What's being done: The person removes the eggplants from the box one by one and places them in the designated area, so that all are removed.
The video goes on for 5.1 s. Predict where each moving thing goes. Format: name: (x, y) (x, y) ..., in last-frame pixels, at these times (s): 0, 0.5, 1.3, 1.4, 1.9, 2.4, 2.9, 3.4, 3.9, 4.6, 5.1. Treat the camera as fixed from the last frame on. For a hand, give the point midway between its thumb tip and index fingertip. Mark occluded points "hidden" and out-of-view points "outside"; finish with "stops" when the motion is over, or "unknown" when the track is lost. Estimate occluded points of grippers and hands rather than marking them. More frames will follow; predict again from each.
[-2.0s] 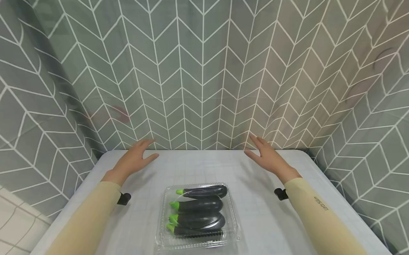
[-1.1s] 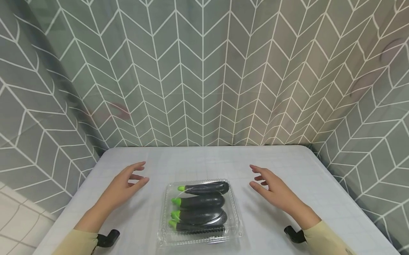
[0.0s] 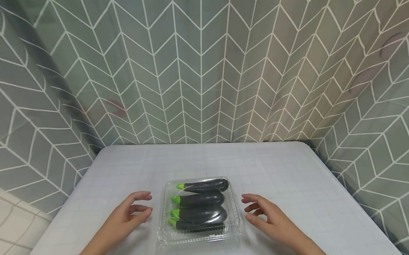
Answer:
clear plastic box lid: (199, 208) (199, 208) (199, 208) (199, 208) (198, 207) (198, 207) (199, 206) (199, 206) (198, 204) (197, 192) (197, 178)
left hand: (148, 205) (153, 237) (154, 244) (154, 244) (155, 244) (153, 246) (156, 242) (155, 242) (153, 244) (150, 218) (152, 187)
right hand: (244, 208) (242, 230) (240, 242) (240, 242) (237, 237) (239, 238) (238, 238) (239, 239) (239, 235) (240, 212) (238, 186)

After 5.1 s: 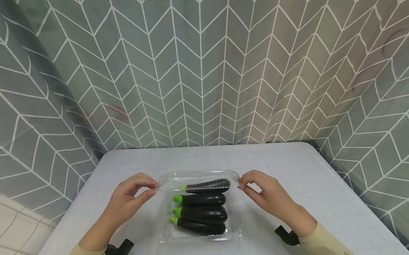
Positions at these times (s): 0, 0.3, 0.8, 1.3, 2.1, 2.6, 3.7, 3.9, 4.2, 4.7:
clear plastic box lid: (199, 181) (199, 169) (198, 157) (199, 160) (199, 166) stops
left hand: (153, 191) (157, 179) (161, 163) (169, 172) (170, 174) (167, 175) (158, 207) (160, 212) (161, 214) (160, 216)
right hand: (240, 189) (238, 173) (232, 154) (226, 162) (225, 168) stops

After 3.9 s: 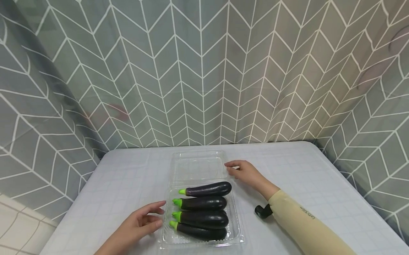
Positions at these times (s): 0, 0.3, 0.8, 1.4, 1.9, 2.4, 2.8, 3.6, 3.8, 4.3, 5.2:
dark purple eggplant: (208, 190) (208, 190) (208, 190) (208, 190) (207, 191) (207, 191) (208, 190) (210, 184) (212, 183) (219, 176) (249, 171)
right hand: (225, 168) (225, 168) (227, 166) (216, 175) (211, 188) (211, 191) (212, 192) (215, 186) (216, 185) (224, 179) (252, 173)

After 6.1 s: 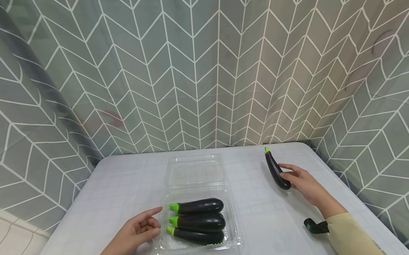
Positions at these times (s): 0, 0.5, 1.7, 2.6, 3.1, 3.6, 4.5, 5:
dark purple eggplant: (276, 171) (290, 170) (295, 171) (297, 170) stops
right hand: (280, 171) (294, 169) (299, 169) (301, 169) (304, 168) (302, 160) (242, 172) (220, 182)

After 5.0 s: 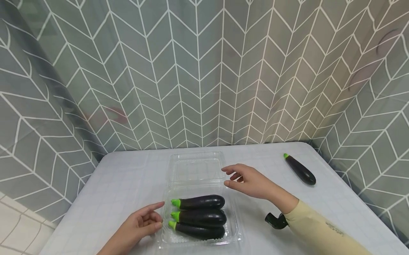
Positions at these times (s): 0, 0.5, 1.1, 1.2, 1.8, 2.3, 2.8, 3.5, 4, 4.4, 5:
dark purple eggplant: (201, 203) (201, 203) (201, 203) (201, 203) (200, 202) (201, 193) (210, 187) (233, 177) (248, 175) (257, 176) (267, 175)
right hand: (222, 179) (207, 187) (199, 199) (199, 200) (199, 202) (202, 197) (209, 188) (232, 176) (247, 174) (256, 174) (267, 173)

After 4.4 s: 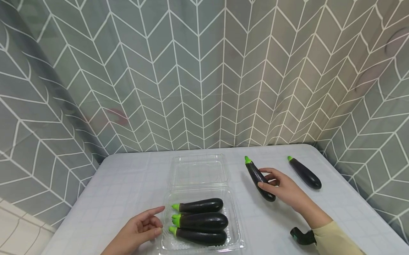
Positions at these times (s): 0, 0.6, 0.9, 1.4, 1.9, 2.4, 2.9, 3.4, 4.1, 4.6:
dark purple eggplant: (259, 180) (270, 178) (274, 178) (280, 176) stops
right hand: (259, 178) (271, 176) (274, 176) (280, 174) (281, 174) (280, 174) (279, 173) (281, 173) (282, 169) (271, 164)

